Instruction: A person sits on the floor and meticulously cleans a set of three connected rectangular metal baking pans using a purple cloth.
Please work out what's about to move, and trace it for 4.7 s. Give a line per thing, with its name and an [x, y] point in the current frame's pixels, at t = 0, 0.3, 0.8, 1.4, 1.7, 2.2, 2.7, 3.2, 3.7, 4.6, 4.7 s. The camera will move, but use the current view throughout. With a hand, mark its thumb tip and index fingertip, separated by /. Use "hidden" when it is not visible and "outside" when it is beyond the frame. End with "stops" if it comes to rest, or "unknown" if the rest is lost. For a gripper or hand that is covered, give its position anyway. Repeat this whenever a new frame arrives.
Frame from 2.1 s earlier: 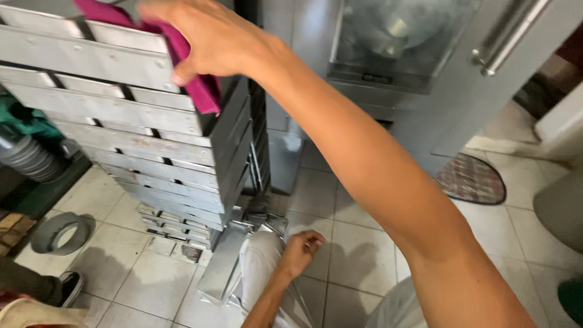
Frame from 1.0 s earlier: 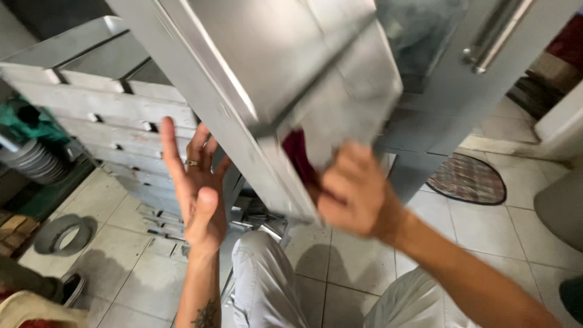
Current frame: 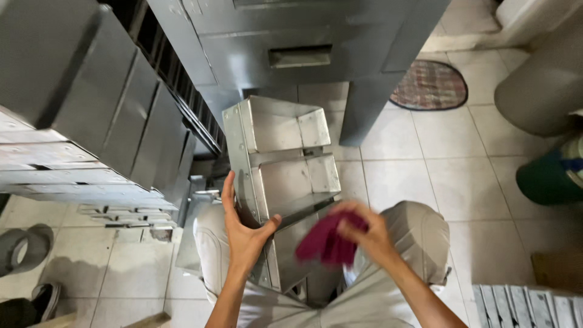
three connected metal baking pans: [287, 187] [305, 181] [332, 175] [328, 182] [326, 185] [327, 192] [316, 189] stops
purple cloth: [330, 239] [335, 198] [331, 224] [331, 229] [345, 207] [356, 205] [331, 214] [329, 197] [324, 194] [322, 196] [330, 204]
left hand: [276, 222]/[233, 178] [300, 233]/[252, 180] [313, 230]/[281, 178] [313, 214]/[303, 176] [310, 222]/[308, 185] [339, 239]/[320, 199] [331, 211]/[330, 204] [299, 184]/[306, 191] [316, 194]/[317, 188] [308, 199]/[307, 186] [312, 224]/[313, 208]
right hand: [340, 229]/[336, 219] [350, 183]/[337, 184] [330, 198]/[331, 201] [326, 224]/[329, 215] [352, 204]/[352, 197] [372, 193]/[370, 200] [345, 208]/[344, 204] [344, 205]/[341, 202] [344, 206]/[335, 202] [345, 206]/[349, 194] [356, 204]/[358, 198]

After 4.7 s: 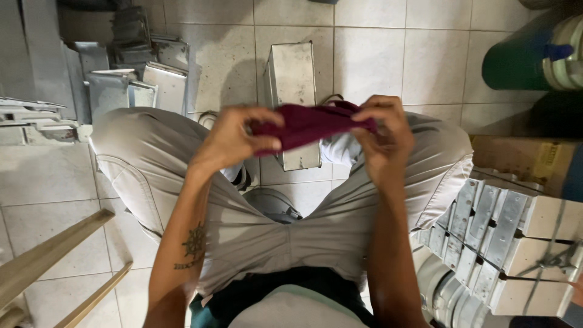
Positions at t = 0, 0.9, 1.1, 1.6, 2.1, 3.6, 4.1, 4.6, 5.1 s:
three connected metal baking pans: [294, 104] [283, 106] [276, 118] [300, 107] [298, 125] [287, 120] [282, 122] [272, 128] [292, 99]
purple cloth: [310, 126] [295, 112] [340, 114] [438, 99] [383, 99] [295, 91] [296, 109] [306, 108] [322, 115]
left hand: [283, 152]/[284, 129] [298, 87]/[308, 78] [293, 106]/[276, 97] [278, 100]/[272, 109] [279, 126]/[288, 123] [278, 93]/[278, 96] [274, 94]/[274, 89] [259, 106]/[261, 123] [269, 112]/[269, 131]
right hand: [348, 127]/[353, 120] [300, 142]/[287, 133] [396, 112]/[380, 107] [462, 135]/[469, 108] [416, 127]/[418, 112] [292, 109]/[305, 85] [296, 87]/[297, 91] [299, 101]/[288, 109] [325, 98]/[306, 91]

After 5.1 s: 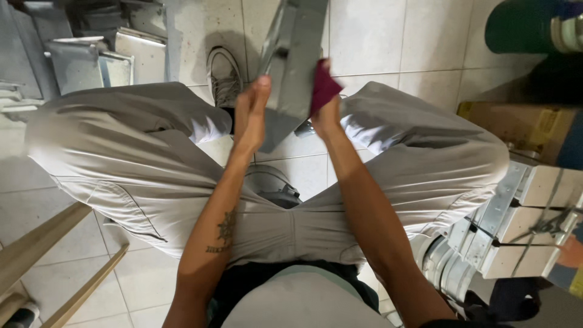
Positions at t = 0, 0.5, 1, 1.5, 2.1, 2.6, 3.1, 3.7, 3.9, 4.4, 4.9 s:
three connected metal baking pans: [291, 68] [294, 59] [293, 61] [299, 67] [309, 53] [292, 50] [292, 52] [286, 87] [278, 95] stops
purple cloth: [323, 87] [331, 100] [317, 42] [330, 82] [304, 84] [284, 42] [276, 78] [305, 93] [287, 110] [288, 114] [288, 87]
left hand: [265, 84]/[266, 106] [278, 94]/[284, 89] [276, 87]/[283, 100] [271, 97]/[275, 100] [269, 97]/[263, 82] [270, 90]/[266, 82] [274, 82]/[271, 80] [267, 135]/[270, 138] [259, 94]/[257, 102] [276, 89]/[273, 102] [275, 91]/[274, 108]
right hand: [328, 66]/[305, 58] [356, 84]/[350, 97] [313, 62]/[319, 37] [349, 85]/[332, 92] [293, 104]/[303, 86] [293, 62]/[289, 49] [288, 94]/[284, 83] [308, 111]/[312, 103] [285, 132]/[290, 122] [291, 121]/[298, 114] [288, 95]/[296, 97]

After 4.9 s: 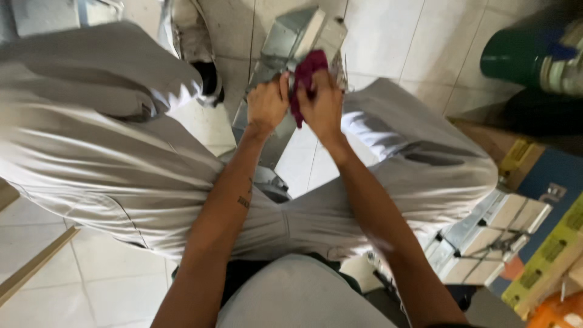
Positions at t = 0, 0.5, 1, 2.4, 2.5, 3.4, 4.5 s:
three connected metal baking pans: [287, 84] [288, 84] [291, 91] [301, 81] [305, 77] [299, 71] [294, 80]
purple cloth: [306, 80] [296, 85] [317, 100] [346, 98] [307, 104] [301, 86] [290, 123]
left hand: [288, 79]/[282, 96] [288, 78]/[282, 93] [293, 64]/[286, 95] [288, 88]/[294, 96] [296, 76]/[306, 87] [284, 62]/[299, 63] [277, 62]/[274, 64]
right hand: [304, 89]/[313, 93] [295, 93]/[307, 84] [315, 112]/[315, 98] [363, 137]/[357, 140] [298, 148]/[291, 123] [291, 116]/[294, 80] [292, 113]/[284, 114]

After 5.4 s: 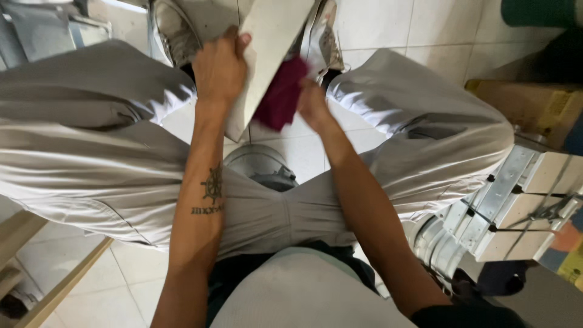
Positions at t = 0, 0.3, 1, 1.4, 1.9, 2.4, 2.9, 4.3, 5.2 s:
three connected metal baking pans: [264, 56] [251, 49] [249, 54] [253, 54] [257, 56] [261, 58] [261, 61] [255, 62] [265, 51]
purple cloth: [282, 93] [323, 43] [292, 49] [274, 66] [267, 80] [272, 78] [274, 75] [314, 41] [279, 76]
left hand: [243, 38]/[239, 41] [223, 39]/[227, 3] [222, 32]/[225, 32] [232, 34]/[238, 34] [233, 34]/[240, 18] [236, 36]/[244, 15] [236, 35]/[243, 18] [214, 53]/[215, 70] [241, 12]/[237, 9]
right hand: [298, 81]/[296, 75] [342, 47]/[323, 59] [291, 79]/[301, 68] [254, 105]/[260, 90] [239, 117]/[246, 111] [250, 113]/[254, 108] [249, 103]/[256, 100] [331, 27]/[307, 19] [256, 93]/[261, 88]

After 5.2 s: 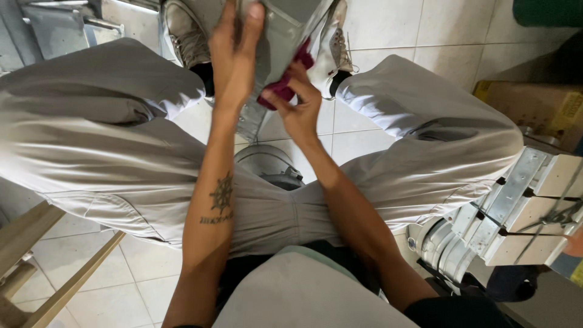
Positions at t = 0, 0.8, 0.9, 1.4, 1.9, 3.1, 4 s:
purple cloth: [288, 77] [282, 77] [282, 76] [288, 71] [297, 64] [280, 83] [270, 106]
left hand: [252, 15]/[248, 12] [232, 37]/[231, 59] [231, 40]/[226, 65] [232, 44]/[223, 70] [228, 48]/[224, 68] [232, 38]/[226, 63] [235, 51]/[232, 74]
right hand: [264, 94]/[270, 89] [253, 107]/[247, 94] [261, 109]/[253, 98] [259, 106]/[255, 90] [272, 95]/[267, 84] [269, 106]/[276, 88] [296, 78]/[271, 83]

